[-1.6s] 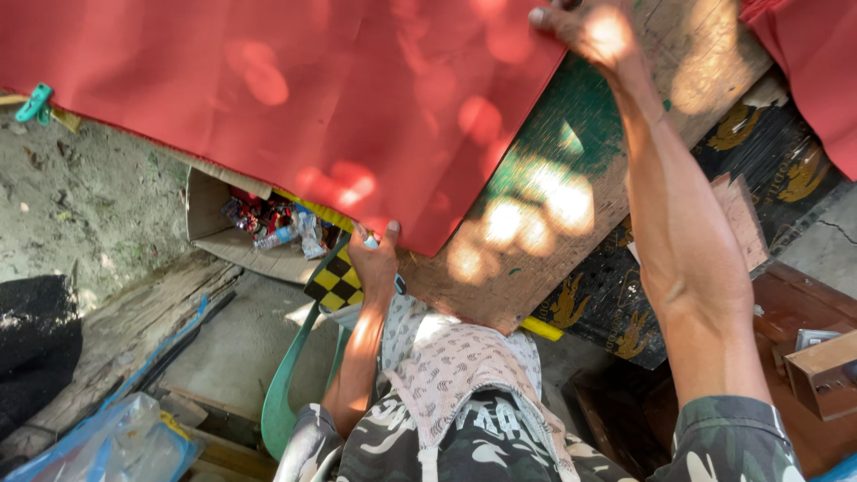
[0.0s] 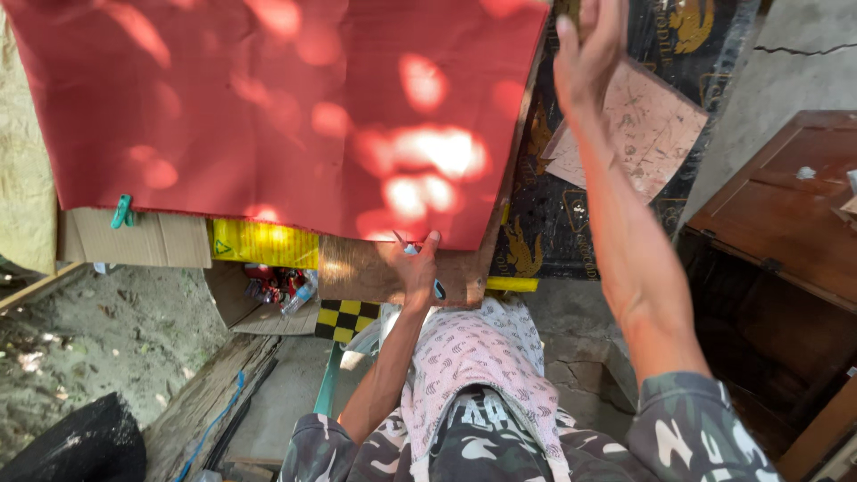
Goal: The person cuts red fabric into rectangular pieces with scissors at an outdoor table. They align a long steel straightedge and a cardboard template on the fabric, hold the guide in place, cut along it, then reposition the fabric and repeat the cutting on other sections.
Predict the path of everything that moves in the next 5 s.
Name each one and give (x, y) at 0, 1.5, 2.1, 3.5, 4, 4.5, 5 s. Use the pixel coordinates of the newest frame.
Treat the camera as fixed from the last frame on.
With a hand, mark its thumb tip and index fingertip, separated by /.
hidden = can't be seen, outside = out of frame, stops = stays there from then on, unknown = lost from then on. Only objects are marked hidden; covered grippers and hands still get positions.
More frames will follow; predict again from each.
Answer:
small blue-handled cutting knife: (416, 257) (283, 277) (124, 220) (456, 9) (451, 7) (428, 140) (410, 240)
left hand: (435, 233)/(430, 237) (292, 248)/(297, 253) (135, 195)/(129, 197) outside outside unknown

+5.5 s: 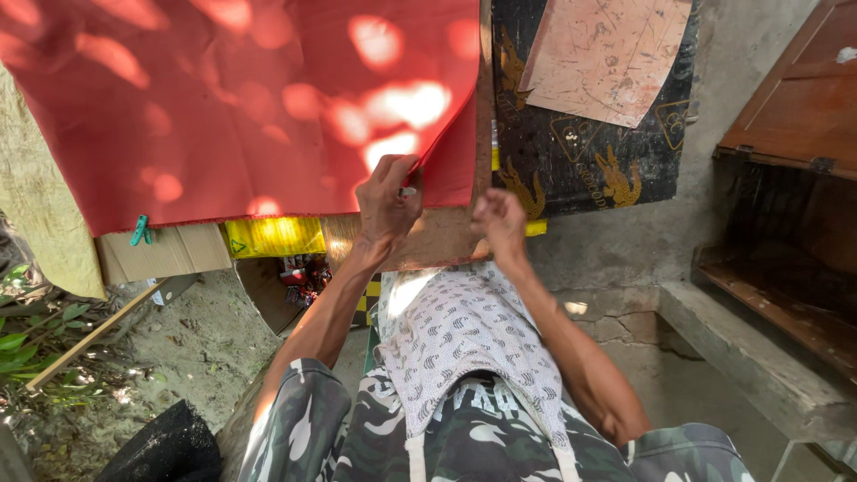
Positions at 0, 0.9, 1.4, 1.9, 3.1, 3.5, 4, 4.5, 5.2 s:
folded red fabric sheet: (261, 87) (261, 88) (268, 88) (270, 90) (283, 108) (288, 109) (310, 91) stops
teal clothespin: (141, 230) (141, 230) (141, 230) (141, 230) (141, 230) (141, 230) (141, 230) (179, 229) (177, 234)
small blue-handled cutting knife: (406, 195) (404, 202) (424, 205) (419, 217) (287, 240) (290, 239) hidden hidden (188, 239)
left hand: (418, 173)/(418, 160) (414, 184)/(423, 166) (447, 211)/(455, 191) (441, 220)/(447, 201) (257, 196)/(251, 210) (259, 198)/(251, 207) (191, 231)/(181, 238) (201, 224)/(197, 233) (211, 227)/(199, 237)
right hand: (479, 197)/(488, 183) (454, 176)/(458, 178) (476, 174)/(476, 176) (475, 178)/(478, 177) (487, 179)/(495, 173) (490, 178)/(508, 158) (501, 172)/(479, 164) (513, 167)/(493, 161) (516, 170)/(493, 163)

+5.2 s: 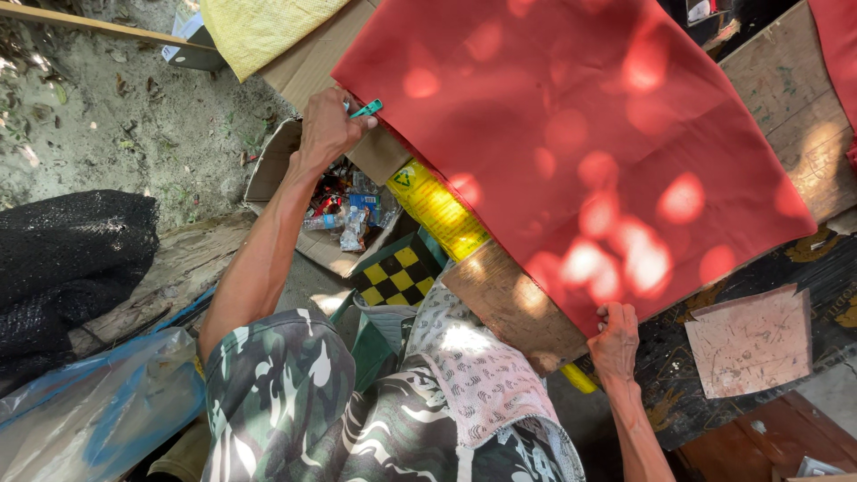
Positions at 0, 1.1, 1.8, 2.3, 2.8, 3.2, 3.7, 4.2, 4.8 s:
folded red fabric sheet: (562, 134) (568, 135) (561, 110) (560, 106) (561, 108) (560, 109) (560, 115) (540, 111) (540, 111)
teal clothespin: (367, 110) (328, 45) (327, 44) (320, 100) (361, 125) (372, 121) (374, 109) (363, 110) (363, 110)
small blue-handled cutting knife: (347, 107) (318, 50) (330, 54) (320, 130) (340, 146) (347, 138) (351, 120) (303, 142) (604, 262)
left hand: (374, 121)/(355, 114) (337, 50)/(327, 56) (347, 44)/(335, 48) (338, 108)/(337, 126) (365, 142)/(359, 149) (375, 137)/(372, 146) (375, 119)/(371, 135) (338, 133)/(318, 129) (647, 262)/(649, 245)
right hand: (605, 331)/(601, 313) (609, 334)/(604, 316) (394, 142)/(397, 114) (408, 120)/(402, 109) (405, 131)/(403, 120) (407, 122)/(396, 107) (403, 128)/(388, 100) (466, 208)/(485, 176) (703, 331)/(763, 374)

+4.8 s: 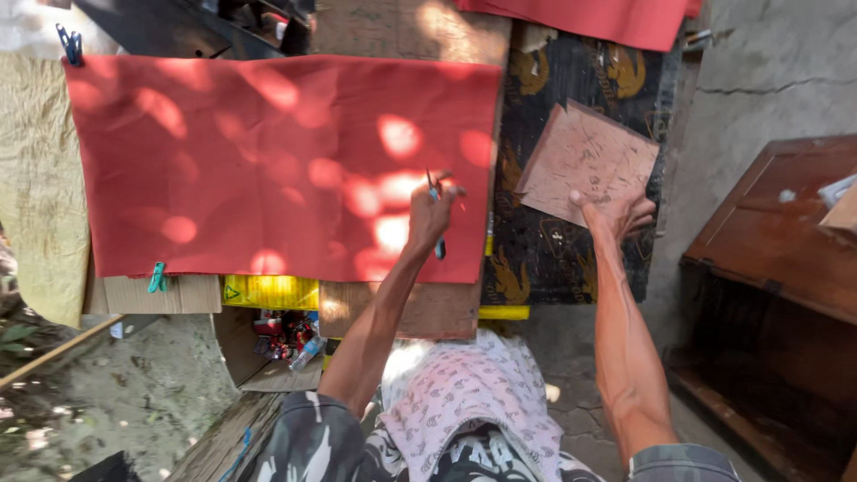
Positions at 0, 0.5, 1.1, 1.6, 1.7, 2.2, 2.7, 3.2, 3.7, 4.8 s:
square brown cardboard template: (589, 167) (589, 167) (589, 167) (589, 167) (589, 167) (586, 173) (538, 160) (412, 145) (426, 142) (431, 126)
small blue-handled cutting knife: (435, 214) (420, 89) (422, 81) (424, 75) (425, 76) (434, 114) (412, 186) (338, 154) (352, 148) (361, 137)
left hand: (458, 187)/(456, 173) (467, 51)/(471, 41) (486, 61)/(493, 56) (476, 56)/(464, 54) (478, 56)/(460, 50) (475, 92)/(482, 43) (451, 145)/(446, 154) (366, 147)/(362, 140) (379, 139)/(369, 142) (383, 122)/(371, 126)
right hand: (572, 188)/(648, 175) (496, 96)/(493, 86) (469, 74)/(483, 74) (559, 120)/(582, 98) (585, 170)/(643, 147) (593, 197)/(647, 192) (584, 178)/(608, 156) (498, 175)/(507, 157) (480, 169)/(489, 134) (481, 165)/(490, 126)

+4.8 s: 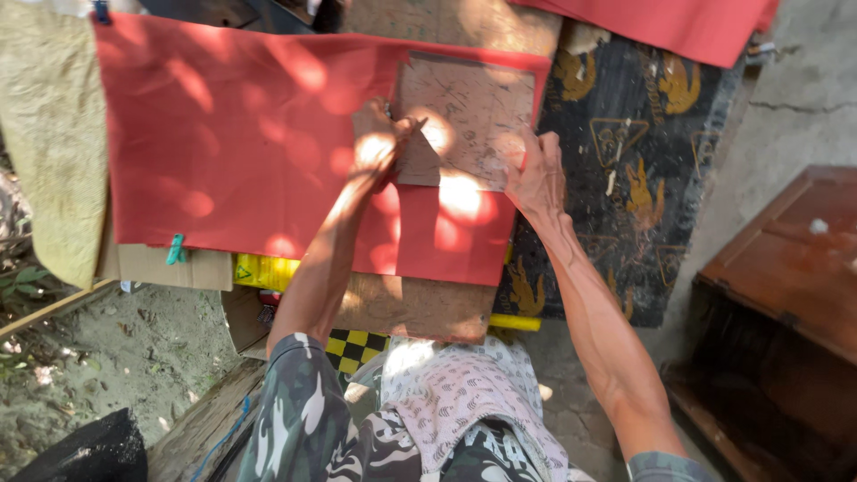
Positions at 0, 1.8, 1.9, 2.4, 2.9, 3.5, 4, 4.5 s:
square brown cardboard template: (463, 123) (464, 122) (464, 122) (464, 122) (467, 120) (468, 105) (466, 122) (469, 123)
long tapered steel straightedge: (201, 11) (94, 53) (149, 126) (360, 234) (376, 298) (390, 286) (409, 224) (411, 199)
small blue-handled cutting knife: (388, 127) outside (110, 169) (330, 347) (328, 391) (336, 372) (365, 297) (374, 273)
left hand: (413, 114)/(400, 116) outside (127, 133)/(135, 147) (357, 333)/(357, 318) (351, 382)/(350, 369) (359, 367)/(354, 352) (387, 292)/(386, 279) (394, 269)/(392, 266)
right hand: (509, 167)/(523, 127) (496, 178)/(521, 132) (506, 171)/(525, 135) (372, 238)/(374, 226) (459, 177)/(455, 140) (465, 159)/(463, 134) (474, 168)/(468, 151) (480, 166)/(458, 140)

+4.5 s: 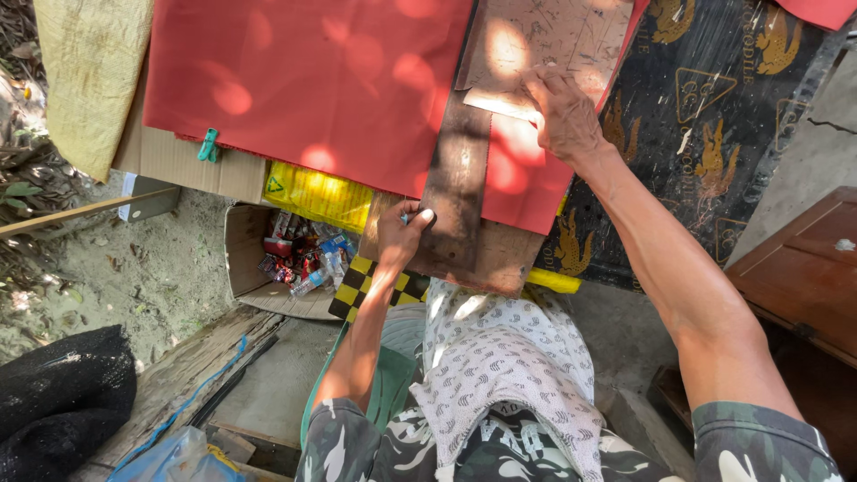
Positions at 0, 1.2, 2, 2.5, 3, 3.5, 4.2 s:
square brown cardboard template: (546, 54) (544, 51) (540, 53) (542, 51) (545, 51) (543, 51) (499, 98)
small blue-handled cutting knife: (406, 217) (362, 233) (440, 97) (444, 95) (463, 51) (469, 48) (415, 85)
left hand: (428, 215)/(425, 213) (388, 219)/(384, 232) (499, 66)/(450, 39) (494, 65)/(456, 42) (504, 29)/outside (502, 31)/outside (446, 84)/(433, 85)
right hand: (543, 110)/(526, 76) (526, 125)/(499, 74) (545, 164)/(566, 126) (529, 182)/(564, 122) (530, 182)/(563, 123) (530, 183)/(562, 125) (529, 185)/(590, 120)

